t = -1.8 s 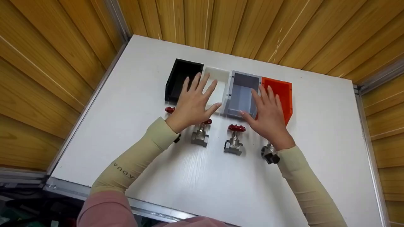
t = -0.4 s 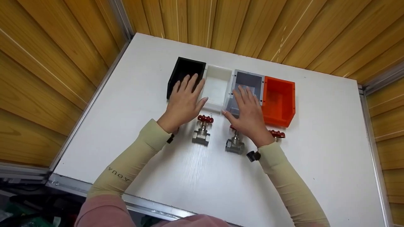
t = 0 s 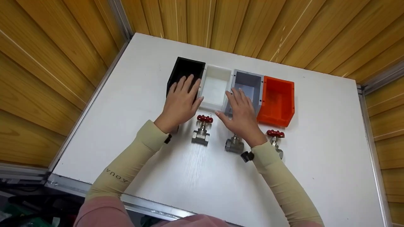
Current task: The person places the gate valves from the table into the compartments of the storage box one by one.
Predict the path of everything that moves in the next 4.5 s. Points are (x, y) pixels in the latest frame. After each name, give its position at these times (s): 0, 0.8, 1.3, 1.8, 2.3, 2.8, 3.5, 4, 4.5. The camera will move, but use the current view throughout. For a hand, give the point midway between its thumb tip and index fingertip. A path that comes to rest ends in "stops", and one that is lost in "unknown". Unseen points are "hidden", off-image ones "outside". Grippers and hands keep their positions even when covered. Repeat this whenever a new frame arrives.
left hand: (205, 90) (198, 90) (194, 89) (189, 88) (183, 87) (180, 87) (176, 88) (174, 87) (172, 88)
right hand: (224, 104) (213, 106) (205, 108) (197, 111) (191, 114) (187, 116) (183, 119) (182, 121) (180, 122)

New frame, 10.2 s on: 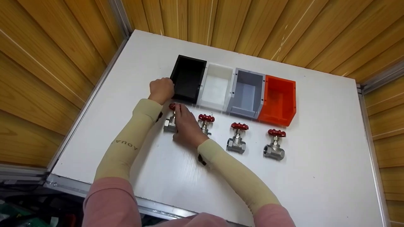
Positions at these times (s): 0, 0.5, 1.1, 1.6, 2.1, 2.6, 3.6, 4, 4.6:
steel gate valve with red handwheel: (173, 119) (173, 118) (176, 114) (178, 108) (180, 105) (182, 102) (183, 94) (185, 92) (186, 87)
right hand: (179, 122) (178, 121) (181, 117) (184, 111) (186, 108) (188, 104) (188, 98) (190, 95) (193, 89)

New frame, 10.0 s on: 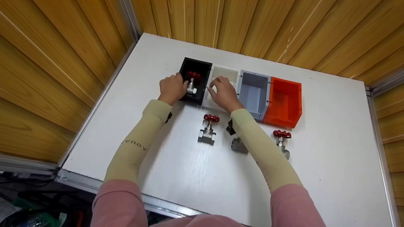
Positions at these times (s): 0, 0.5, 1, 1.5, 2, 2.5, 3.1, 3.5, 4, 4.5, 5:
left hand: (186, 84) (192, 86) (199, 86) (205, 89) (209, 92) (209, 93) stops
right hand: (212, 90) (214, 93) (213, 98) (213, 102) (210, 111) (207, 123) (205, 132) (204, 134) (206, 132) stops

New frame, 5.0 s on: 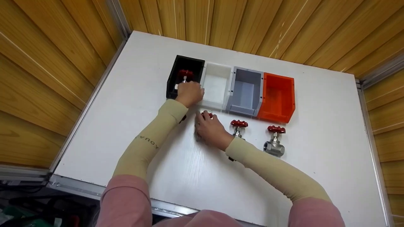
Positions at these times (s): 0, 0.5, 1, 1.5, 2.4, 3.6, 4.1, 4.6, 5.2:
steel gate valve with red handwheel: (205, 127) (206, 126) (209, 121) (212, 116) (215, 106) (216, 95) (215, 92) (216, 89) (216, 88)
right hand: (202, 128) (205, 127) (210, 127) (212, 124) (216, 114) (216, 102) (216, 98) (217, 96) (217, 94)

